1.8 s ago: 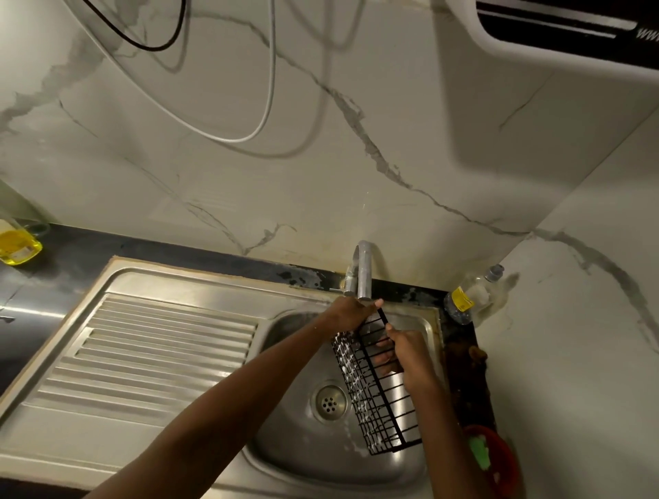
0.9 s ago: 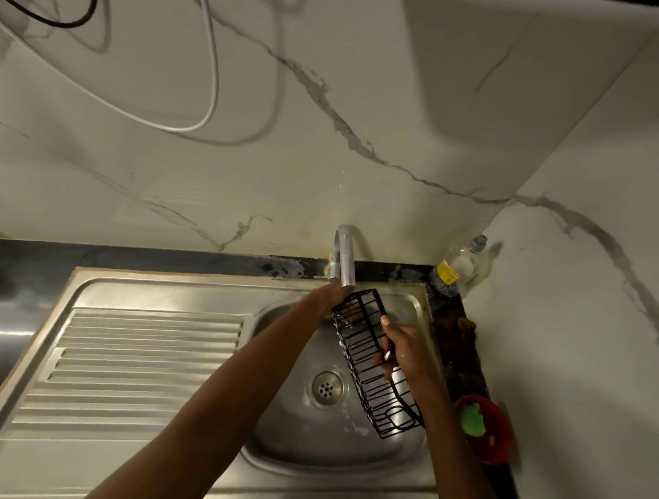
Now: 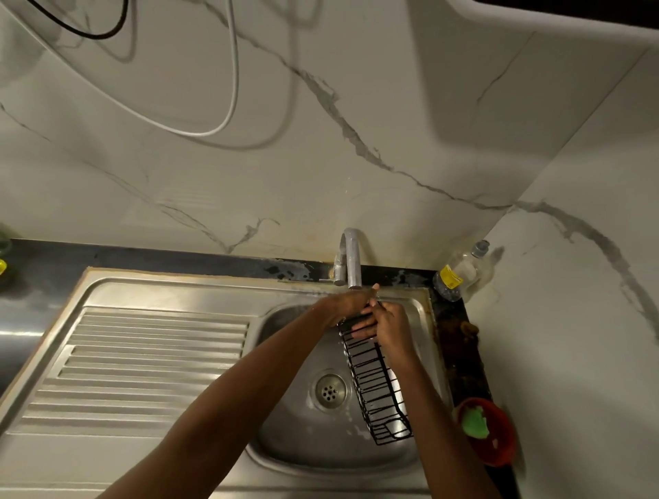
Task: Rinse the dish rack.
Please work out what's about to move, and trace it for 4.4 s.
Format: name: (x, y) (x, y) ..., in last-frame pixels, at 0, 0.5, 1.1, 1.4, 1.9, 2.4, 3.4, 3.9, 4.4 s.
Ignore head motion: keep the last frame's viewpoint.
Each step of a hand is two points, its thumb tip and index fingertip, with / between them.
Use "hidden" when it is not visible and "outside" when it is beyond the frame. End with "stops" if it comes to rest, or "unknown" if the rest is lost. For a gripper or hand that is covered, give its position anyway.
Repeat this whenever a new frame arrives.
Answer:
black wire dish rack: (374, 377) (359, 364) (360, 348) (362, 339) (362, 332) (359, 334) (367, 331) (373, 324) (374, 318)
left hand: (375, 286)/(368, 316) (359, 283)/(359, 298) (359, 302)/(367, 309) (350, 291)/(363, 306) (350, 286)/(362, 303) (345, 302)/(354, 323) (359, 283)/(359, 298) (365, 294)/(366, 309) (358, 296)/(365, 303)
right hand: (373, 300)/(361, 314) (364, 298)/(355, 308) (375, 323)/(361, 318) (382, 301)/(358, 313) (387, 298)/(369, 319) (398, 301)/(382, 324) (395, 298)/(368, 299) (411, 298)/(381, 300) (419, 295)/(386, 292)

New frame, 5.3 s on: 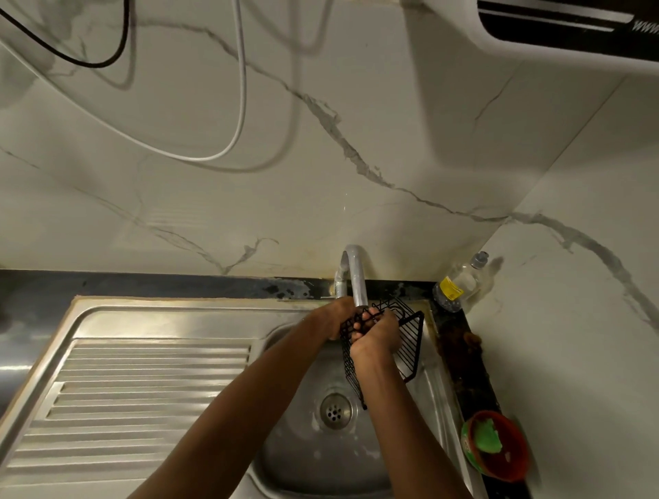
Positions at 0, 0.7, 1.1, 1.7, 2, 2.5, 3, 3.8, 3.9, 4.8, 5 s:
black wire dish rack: (383, 348) (384, 328) (387, 352) (369, 352) (367, 354) (375, 354) (357, 349) (358, 360) (353, 355) (364, 354) (347, 360)
left hand: (364, 306)/(366, 319) (377, 316)/(381, 325) (337, 310)/(348, 331) (324, 312)/(325, 324) (331, 321)/(329, 334) (379, 324)/(383, 349) (354, 310)/(354, 321) (346, 314)/(364, 322) (343, 319)/(358, 324) (336, 347)/(329, 373) (316, 359)/(315, 389)
right hand: (376, 313)/(369, 310) (408, 303)/(389, 308) (440, 358)/(427, 354) (433, 348)/(414, 351) (410, 335)/(409, 338) (398, 315)/(374, 337) (385, 296)/(362, 312) (409, 320)/(384, 322) (407, 317)/(387, 319) (420, 319)/(411, 324) (397, 321)/(384, 319)

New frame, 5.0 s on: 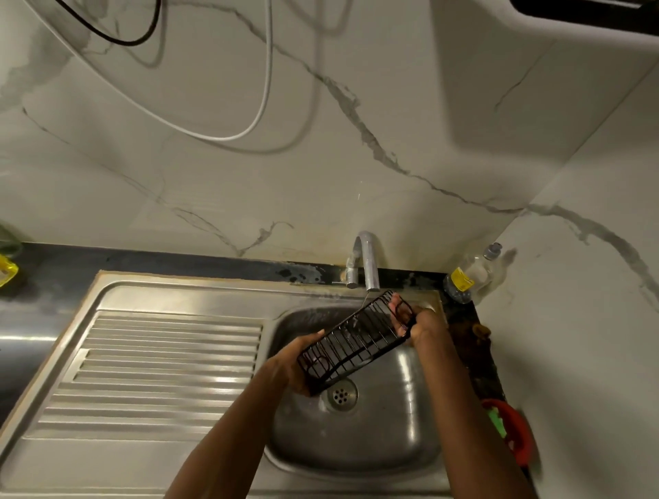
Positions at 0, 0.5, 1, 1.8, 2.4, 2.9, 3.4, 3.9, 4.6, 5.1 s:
black wire dish rack: (356, 343) (319, 341) (311, 345) (285, 342) (294, 348) (353, 341) (351, 343) (337, 343) (345, 340) (339, 339)
left hand: (327, 340)/(324, 369) (283, 351)/(288, 367) (277, 368)/(285, 376) (263, 358)/(243, 365) (273, 362)/(254, 376) (344, 304)/(319, 318) (342, 317)/(345, 330) (342, 320)/(346, 335) (363, 330)/(359, 334) (356, 327)/(354, 326)
right hand: (407, 307)/(395, 304) (374, 300)/(369, 303) (382, 285)/(378, 280) (370, 295)/(368, 293) (360, 299)/(359, 294) (380, 323)/(383, 335) (388, 326)/(399, 344) (341, 279)/(336, 310) (337, 299)/(335, 310) (347, 302)/(340, 297)

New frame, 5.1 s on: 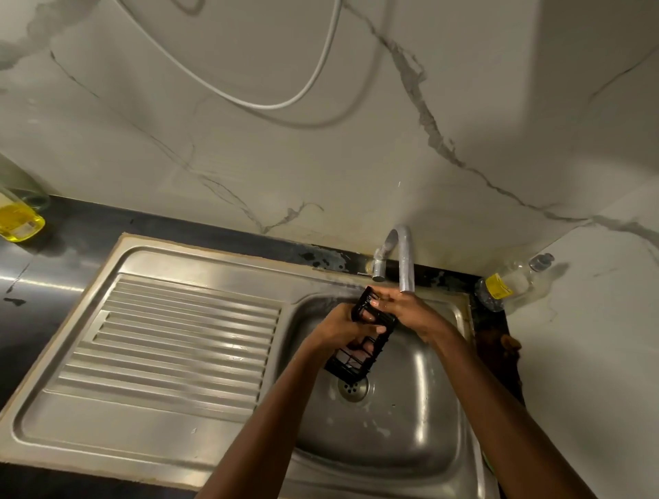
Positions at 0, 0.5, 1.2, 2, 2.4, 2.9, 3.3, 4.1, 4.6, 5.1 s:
black wire dish rack: (361, 336) (377, 337) (384, 345) (362, 341) (365, 339) (380, 344) (391, 346) (352, 327) (365, 333) (350, 341)
left hand: (381, 327)/(378, 325) (385, 318)/(386, 318) (395, 321)/(401, 320) (359, 327)/(366, 324) (365, 318)/(374, 323) (391, 295)/(396, 300) (395, 287)/(399, 303) (368, 333)/(358, 324) (386, 329)/(374, 319) (380, 335)/(363, 314)
right hand: (374, 299)/(367, 292) (402, 303)/(397, 294) (414, 313)/(411, 303) (385, 315)/(382, 304) (384, 305)/(378, 298) (392, 297)/(394, 289) (404, 302)/(411, 289) (359, 278)/(363, 297) (379, 285)/(374, 299) (371, 281)/(358, 313)

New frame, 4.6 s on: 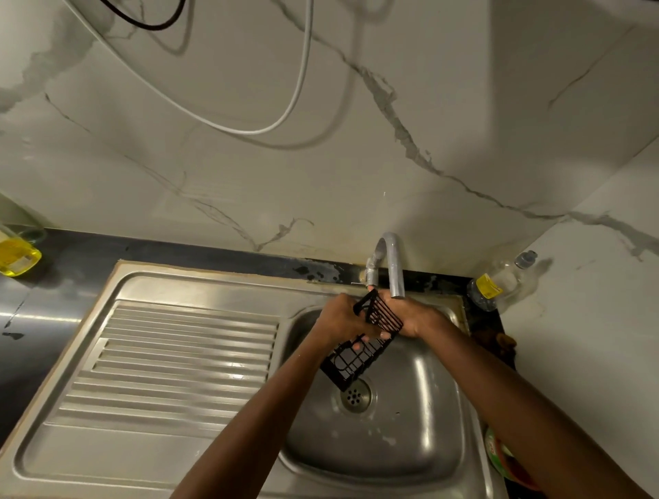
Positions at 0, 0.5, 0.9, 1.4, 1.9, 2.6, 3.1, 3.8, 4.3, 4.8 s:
black wire dish rack: (361, 341) (348, 350) (353, 341) (348, 344) (372, 362) (413, 354) (421, 343) (420, 354) (422, 363) (400, 366)
left hand: (381, 335)/(369, 326) (376, 342)/(359, 323) (372, 341)/(357, 329) (362, 317)/(351, 312) (399, 298)/(382, 323) (407, 296)/(394, 310) (382, 300)/(378, 315) (378, 302)/(387, 311) (413, 283)/(401, 286) (377, 285)/(374, 295)
right hand: (372, 293)/(368, 307) (363, 289)/(354, 322) (362, 303)/(354, 325) (357, 300)/(352, 309) (395, 316)/(383, 316) (462, 334)/(462, 331) (488, 352)/(490, 351) (482, 372)/(468, 376) (445, 414)/(437, 410) (424, 422)/(418, 416)

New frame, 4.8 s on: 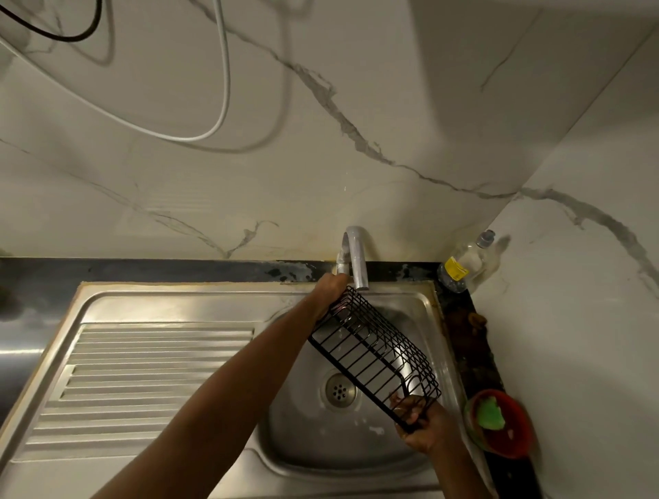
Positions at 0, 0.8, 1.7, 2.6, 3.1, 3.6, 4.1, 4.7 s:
black wire dish rack: (375, 356) (358, 349) (341, 358) (376, 340) (381, 343) (401, 323) (413, 327) (382, 342)
left hand: (347, 279)/(345, 289) (307, 315)/(310, 323) (354, 295)/(358, 299) (376, 286)/(388, 308) (375, 289)/(384, 309) (374, 285)/(378, 303) (361, 289)/(363, 300) (386, 291)/(388, 313)
right hand: (401, 408)/(395, 402) (412, 360)/(410, 350) (363, 312)/(355, 307) (411, 319)/(394, 328) (407, 313)/(390, 320) (456, 309)/(445, 322) (480, 335)/(472, 353) (422, 320)/(413, 332)

